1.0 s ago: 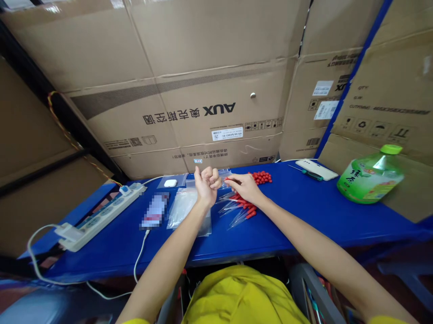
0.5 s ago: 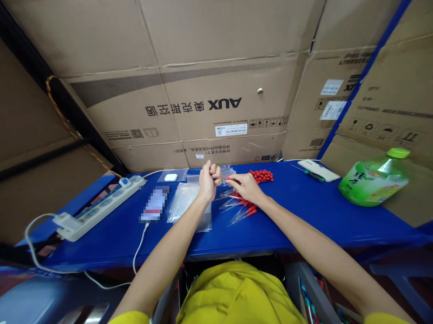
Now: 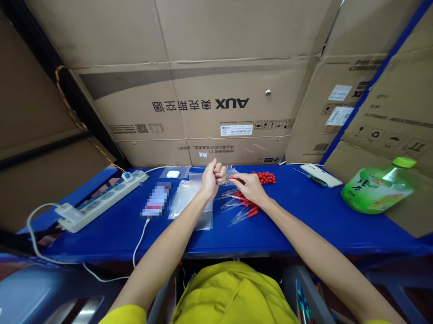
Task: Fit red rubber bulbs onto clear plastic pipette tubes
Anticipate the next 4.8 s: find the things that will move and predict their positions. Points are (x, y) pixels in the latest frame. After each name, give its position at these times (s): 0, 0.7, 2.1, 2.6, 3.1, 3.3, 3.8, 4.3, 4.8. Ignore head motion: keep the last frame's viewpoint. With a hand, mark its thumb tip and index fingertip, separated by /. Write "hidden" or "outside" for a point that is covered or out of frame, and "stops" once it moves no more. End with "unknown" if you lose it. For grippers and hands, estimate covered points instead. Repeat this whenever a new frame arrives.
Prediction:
left hand: (218, 157)/(213, 173) (217, 156)/(214, 174) (203, 155)/(210, 171) (207, 159)/(209, 172) stops
right hand: (230, 180)/(228, 182) (231, 179)/(230, 179) (233, 174)/(230, 177) (232, 177)/(231, 179) (233, 175)/(232, 173) stops

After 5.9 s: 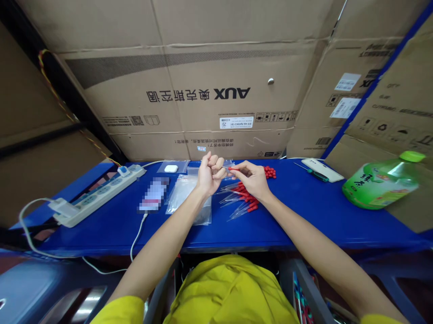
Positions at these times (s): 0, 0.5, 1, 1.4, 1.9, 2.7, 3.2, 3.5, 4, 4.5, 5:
left hand: (212, 152)/(209, 167) (210, 151)/(210, 167) (203, 152)/(209, 166) (207, 156)/(208, 170) (201, 156)/(213, 164) (211, 155)/(210, 168) (213, 157)/(211, 169) (211, 153)/(216, 166) (202, 154)/(208, 164) (204, 156)/(208, 165) (206, 157)/(211, 166)

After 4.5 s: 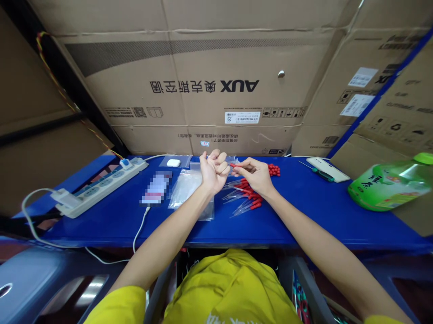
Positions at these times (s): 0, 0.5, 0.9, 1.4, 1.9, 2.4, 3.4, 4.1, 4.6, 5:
red rubber bulb: (234, 166) (233, 166) (237, 162) (237, 163) (241, 162) (244, 181) hidden hidden hidden hidden
clear pipette tube: (225, 164) (224, 163) (223, 160) (225, 163) (229, 161) (232, 184) hidden hidden hidden hidden
red rubber bulb: hidden hidden hidden hidden hidden hidden hidden (279, 165) (279, 159) (263, 152)
clear pipette tube: hidden hidden hidden hidden hidden hidden hidden (231, 156) (233, 158) (236, 172)
left hand: (208, 150)/(212, 160) (210, 152)/(215, 161) (211, 151)/(219, 160) (214, 150)/(215, 163) (220, 149)/(222, 156) (227, 166)/(228, 167) (230, 168)/(229, 169) (229, 158)/(230, 162) (232, 160)/(232, 164) (241, 173)/(236, 173)
right hand: (234, 169)/(237, 169) (234, 169)/(236, 168) (238, 165)/(238, 164) (237, 167)/(238, 164) (239, 166)/(241, 163) (246, 187)/(246, 187) (272, 154)/(271, 156) (279, 166)/(272, 166) (277, 161)/(276, 161) (261, 152)/(258, 152)

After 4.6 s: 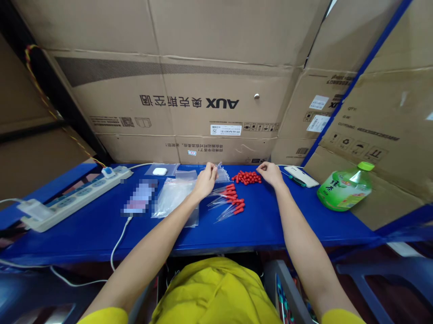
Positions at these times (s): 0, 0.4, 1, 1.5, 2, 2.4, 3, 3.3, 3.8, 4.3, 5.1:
red rubber bulb: (260, 168) (245, 162) (232, 172) (231, 171) (228, 169) (227, 169) stops
clear pipette tube: (218, 167) (222, 180) (222, 184) (220, 169) (221, 169) (220, 169) stops
left hand: (217, 168)/(217, 172) (226, 181)/(221, 181) (224, 187)/(221, 189) (221, 173)/(222, 174) (223, 170)/(227, 174) (224, 171)/(225, 178) (223, 172)/(223, 179) stops
right hand: (259, 170)/(258, 170) (243, 162)/(241, 162) (230, 170)/(229, 173) (228, 172)/(227, 170) (227, 170)/(226, 171) (226, 171)/(226, 171) (226, 172)/(224, 173) (226, 172)/(225, 171) (230, 172)/(228, 168) (229, 172)/(228, 172) (228, 172)/(228, 173)

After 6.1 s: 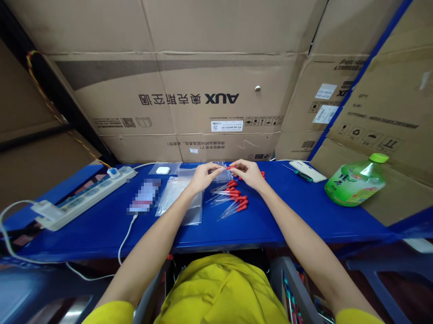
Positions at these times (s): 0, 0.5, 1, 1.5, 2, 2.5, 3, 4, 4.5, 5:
red rubber bulb: (230, 167) (227, 171) (226, 172) (229, 168) (229, 170) (229, 171) (228, 173) (229, 171) (231, 184) hidden
clear pipette tube: (223, 168) (220, 171) (220, 173) (222, 168) (222, 169) (222, 172) (221, 173) (221, 171) (221, 187) hidden
left hand: (224, 170)/(225, 170) (224, 171)/(225, 178) (224, 173)/(225, 179) (225, 171)/(228, 170) (224, 169)/(226, 173) (224, 171)/(226, 178) (225, 172)/(226, 178) (225, 170)/(227, 175) (225, 179)/(225, 180) (221, 183)/(222, 182)
right hand: (230, 170)/(230, 167) (228, 172)/(228, 171) (227, 174)/(227, 173) (230, 172)/(230, 168) (230, 172)/(231, 170) (228, 176)/(228, 174) (227, 176)/(226, 174) (228, 173)/(229, 172) (231, 184)/(230, 182) (236, 167)/(238, 174)

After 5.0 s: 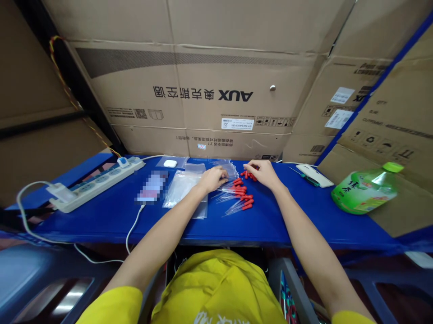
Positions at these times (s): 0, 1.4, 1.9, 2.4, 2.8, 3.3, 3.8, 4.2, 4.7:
red rubber bulb: hidden (270, 169) (266, 156) (241, 162) (239, 163) (238, 162) (239, 166) stops
clear pipette tube: hidden hidden (225, 169) (230, 162) (232, 162) (231, 162) (232, 165) stops
left hand: (226, 180)/(228, 179) (224, 181)/(226, 179) (222, 177)/(226, 174) (233, 166)/(235, 170) (234, 165)/(235, 167) (234, 163)/(237, 168) (234, 167)/(235, 170) stops
right hand: (244, 165)/(245, 172) (271, 171)/(267, 169) (264, 156)/(262, 159) (239, 165)/(239, 162) (238, 166)/(238, 165) (238, 164)/(239, 165) (237, 166)/(237, 166) stops

